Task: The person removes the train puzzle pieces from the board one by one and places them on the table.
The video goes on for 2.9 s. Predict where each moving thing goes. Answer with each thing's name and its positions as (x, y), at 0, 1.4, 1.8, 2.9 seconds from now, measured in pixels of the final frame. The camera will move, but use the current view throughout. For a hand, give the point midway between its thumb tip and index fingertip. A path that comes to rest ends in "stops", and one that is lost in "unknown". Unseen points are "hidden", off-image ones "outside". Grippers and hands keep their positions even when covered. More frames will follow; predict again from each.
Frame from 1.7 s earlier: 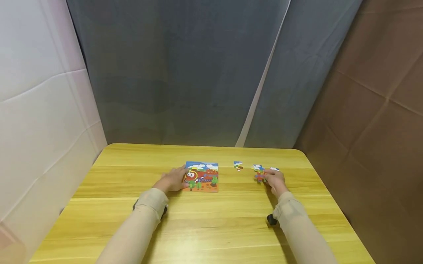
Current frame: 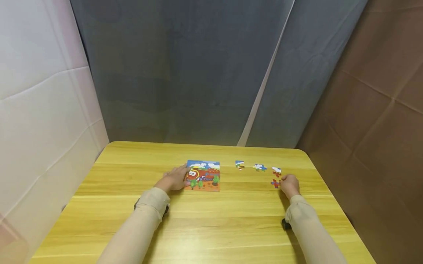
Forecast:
right hand: (271, 180) (253, 166) (247, 164) (232, 163)

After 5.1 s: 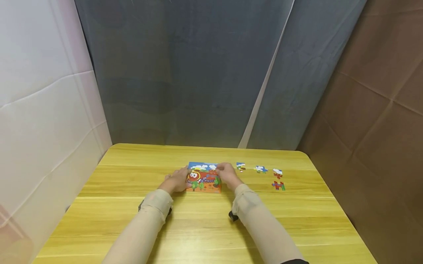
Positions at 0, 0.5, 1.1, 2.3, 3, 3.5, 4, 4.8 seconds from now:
right hand: (207, 168) (204, 170) (201, 170) (198, 172) stops

